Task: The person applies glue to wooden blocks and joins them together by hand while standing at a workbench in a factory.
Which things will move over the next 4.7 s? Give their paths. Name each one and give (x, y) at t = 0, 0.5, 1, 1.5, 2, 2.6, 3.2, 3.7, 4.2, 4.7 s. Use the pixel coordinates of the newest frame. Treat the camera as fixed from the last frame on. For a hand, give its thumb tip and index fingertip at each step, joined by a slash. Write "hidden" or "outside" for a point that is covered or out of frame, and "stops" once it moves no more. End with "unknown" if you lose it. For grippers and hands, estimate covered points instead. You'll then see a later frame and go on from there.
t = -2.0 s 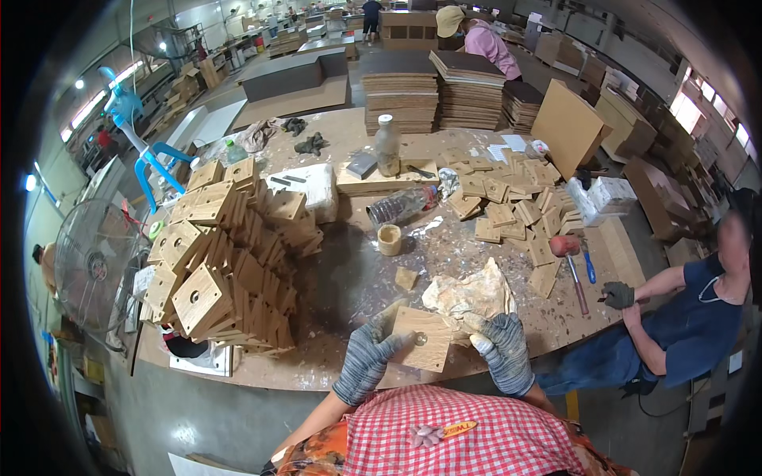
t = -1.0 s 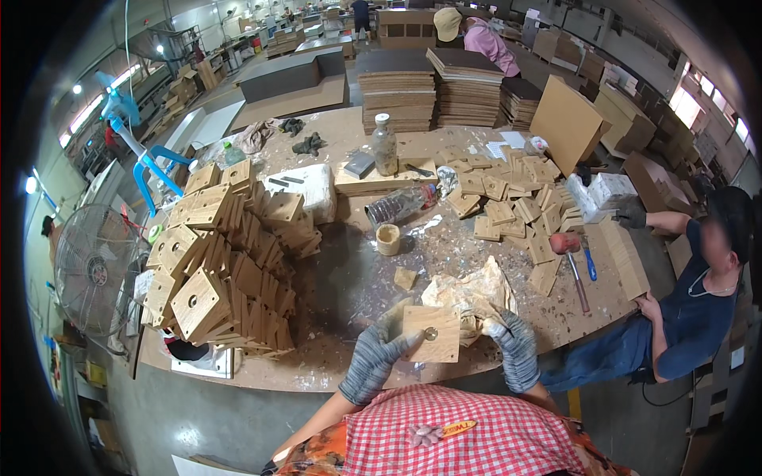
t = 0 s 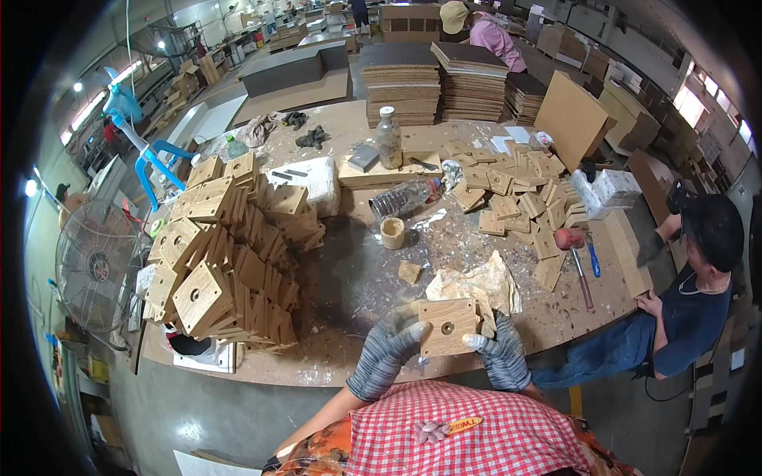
square wooden block with holes: (448, 327) (390, 336) (383, 333) (373, 330) (374, 326) (374, 331) (392, 327) (392, 328) (361, 306) (386, 316)
small tan sanding pad: (410, 273) (410, 273) (410, 273) (410, 273) (404, 269) (430, 281) (419, 297) (411, 291) (411, 338) (438, 308)
small flat applicator stick: (486, 312) (442, 272) (411, 245) (389, 227) stops
left hand: (425, 324)/(427, 311) (378, 327)/(378, 320) (365, 323)/(362, 313) (355, 326)/(350, 315) (356, 323)/(350, 313) (362, 323)/(356, 316) (377, 322)/(379, 316) (379, 327)/(374, 315) (346, 306)/(348, 303) (369, 319)/(370, 305)
right hand: (467, 336)/(473, 314) (498, 319)/(483, 316) (483, 308)/(473, 303) (401, 233)/(400, 223) (410, 271)/(413, 253) (432, 292)/(432, 275) (431, 311)/(427, 275) (431, 305)/(425, 273) (427, 349)/(414, 323) (460, 306)/(442, 290)

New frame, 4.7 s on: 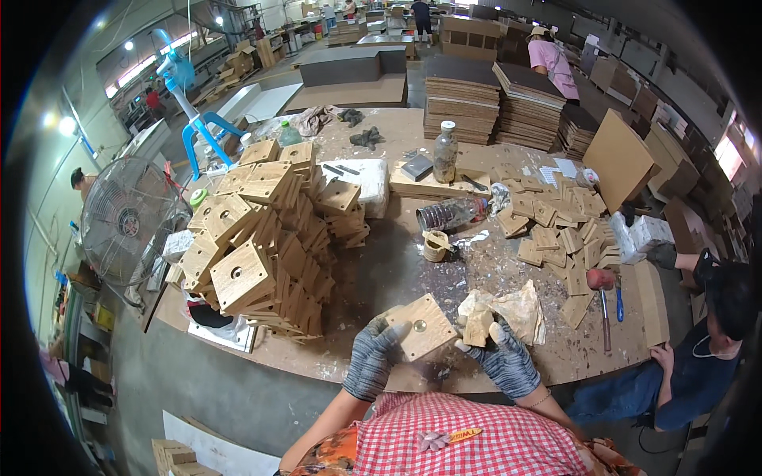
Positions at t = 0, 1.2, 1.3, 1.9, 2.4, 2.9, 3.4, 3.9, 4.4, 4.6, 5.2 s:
square wooden block with holes: (420, 326) (422, 334) (422, 332) (432, 333) (433, 345) (428, 342) (436, 343) (430, 333) (423, 328) (416, 326) (424, 342)
small tan sanding pad: (477, 327) (478, 330) (479, 331) (466, 321) (454, 321) (436, 325) (467, 316) (467, 332) (478, 332) (471, 326) (462, 307)
left hand: (405, 326)/(406, 312) (420, 361)/(413, 323) (421, 366)/(414, 322) (420, 341)/(419, 336) (427, 350)/(422, 338) (426, 354)/(420, 336) (427, 351)/(422, 332) (425, 338)/(418, 330) (415, 334)/(412, 327) (408, 331)/(412, 321) (418, 344)/(420, 333)
right hand: (494, 328)/(477, 310) (494, 324)/(485, 319) (493, 325)/(484, 319) (477, 331)/(468, 317) (461, 334)/(463, 316) (436, 347)/(437, 323) (466, 335)/(466, 313) (468, 349)/(471, 331) (472, 351)/(481, 328) (468, 335)/(474, 317) (517, 322)/(530, 313)

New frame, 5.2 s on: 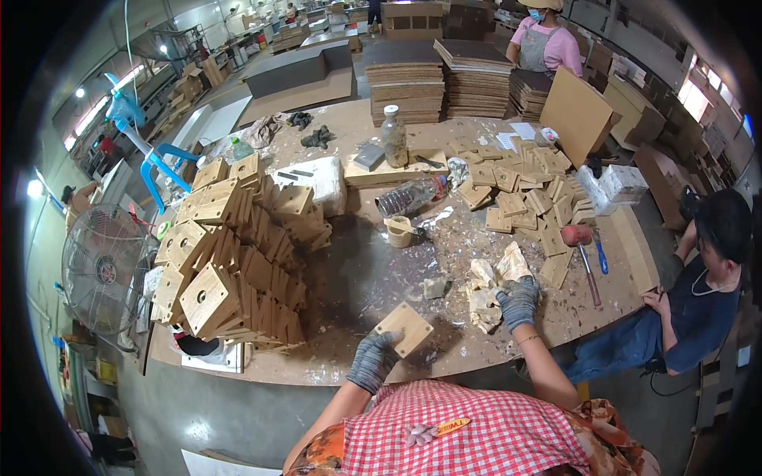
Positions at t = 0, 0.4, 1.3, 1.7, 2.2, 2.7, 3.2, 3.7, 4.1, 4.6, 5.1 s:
square wooden block with holes: (404, 330) (415, 315) (413, 321) (416, 322) (420, 323) (426, 321) (409, 334) (378, 339) (391, 337) (398, 328) (382, 340)
stained white rag: (495, 288) (445, 305) (460, 318) (445, 324) (455, 309) (454, 329) (436, 337) (400, 319) (458, 308) (485, 284) (490, 283)
small tan sanding pad: (435, 288) (435, 288) (435, 288) (435, 288) (435, 288) (435, 288) (435, 288) (435, 288) (435, 288) (435, 288) (419, 294)
left hand: (398, 334)/(399, 322) (414, 324)/(415, 313) (409, 332)/(408, 315) (415, 332)/(408, 316) (419, 334)/(412, 315) (427, 354)/(416, 313) (402, 351)/(412, 327) (380, 346)/(384, 335) (387, 340)/(392, 333) (387, 334)/(396, 327) (374, 341)/(379, 336)
right hand: (497, 293)/(509, 281) (442, 323)/(450, 310) (473, 298)/(472, 301) (449, 317)/(448, 310) (449, 320)/(451, 304) (453, 316)/(452, 313) (438, 320)/(440, 313) (398, 331)/(397, 312) (465, 297)/(471, 286) (452, 309)/(463, 291) (429, 305)/(430, 289)

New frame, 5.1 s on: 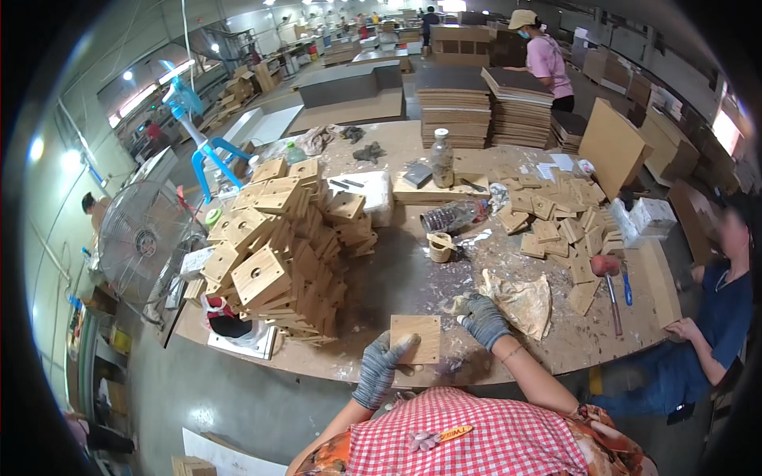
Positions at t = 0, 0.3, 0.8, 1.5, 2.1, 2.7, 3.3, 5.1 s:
square wooden block with holes: (416, 339) (405, 340) (416, 334) (452, 331) (448, 337) (452, 340) (446, 337) (442, 325)
small tan sanding pad: (454, 306) (455, 303) (459, 301) (483, 318) (496, 321) (493, 309) (488, 309) (498, 310)
left hand: (409, 338)/(413, 336) (402, 342)/(405, 339) (404, 337)/(405, 335) (441, 332)/(441, 331) (440, 338)/(441, 335) (448, 341)/(448, 336) (442, 335)/(446, 338) (439, 340)/(436, 334)
right hand: (461, 318)/(464, 303) (463, 315)/(465, 301) (455, 307)/(458, 291) (488, 330)/(485, 309) (511, 324)/(497, 313) (497, 327)/(494, 308) (494, 326)/(489, 310) (524, 314)/(505, 307)

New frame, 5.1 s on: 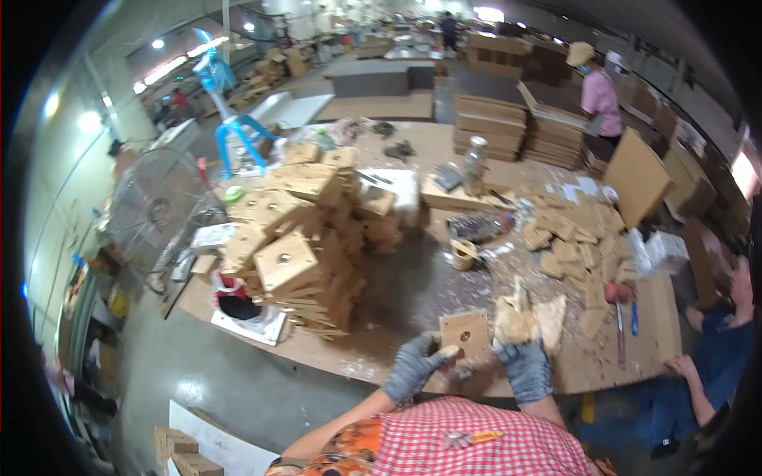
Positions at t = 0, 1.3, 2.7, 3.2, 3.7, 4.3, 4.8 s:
square wooden block with holes: (464, 336) (345, 204) (374, 202) stops
square wooden block with holes: (593, 322) (593, 322) (599, 321) (603, 353) (565, 359) (525, 344) (497, 325)
small tan sanding pad: (514, 326) (502, 347) (589, 423) (588, 399) (580, 363) (525, 330) (488, 364)
left hand: (455, 350)/(452, 343) (358, 205)/(360, 203) (580, 332)/(573, 325) (577, 351)/(579, 349) (537, 345)/(534, 348) (484, 334)/(479, 337) (465, 326)/(463, 319)
right hand: (537, 333)/(519, 324) (533, 354)/(516, 343) (600, 428)/(594, 417) (600, 404)/(593, 393) (593, 365)/(580, 357) (545, 333)/(526, 323) (490, 379)/(491, 354)

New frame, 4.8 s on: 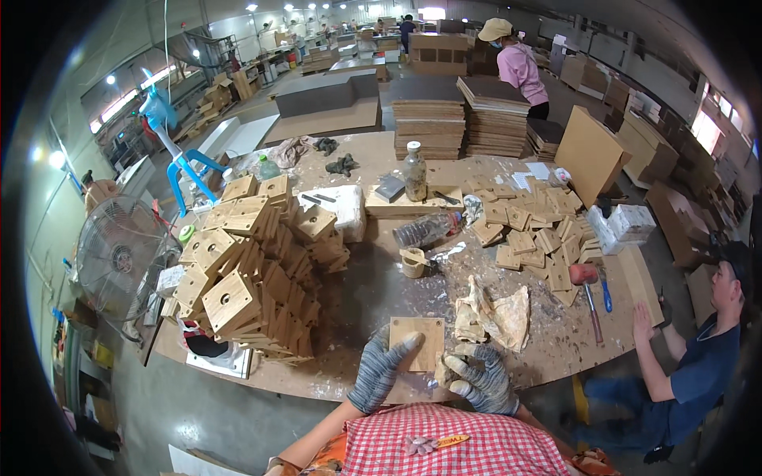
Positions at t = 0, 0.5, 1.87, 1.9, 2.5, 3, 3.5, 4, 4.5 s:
square wooden block with holes: (417, 344) (418, 357) (414, 359) (414, 357) (410, 368) (413, 357) (418, 363) (410, 338) (420, 350)
small tan sanding pad: (446, 370) (465, 327) (433, 340) (431, 337) (443, 341) (470, 338) (482, 330) (456, 324) (446, 325)
left hand: (414, 337)/(414, 329) (418, 347)/(424, 342) (423, 362)/(418, 346) (424, 363)/(420, 347) (413, 361)/(409, 346) (413, 365)/(408, 344) (410, 358)/(420, 350) (407, 345)/(416, 335) (420, 355)/(419, 346)
right hand: (452, 385)/(448, 360) (456, 368)/(458, 339) (436, 355)/(438, 332) (431, 356)/(434, 333) (443, 357)/(443, 337) (494, 336)/(471, 330) (510, 324)/(479, 318) (480, 318)/(445, 317) (465, 333)/(449, 315)

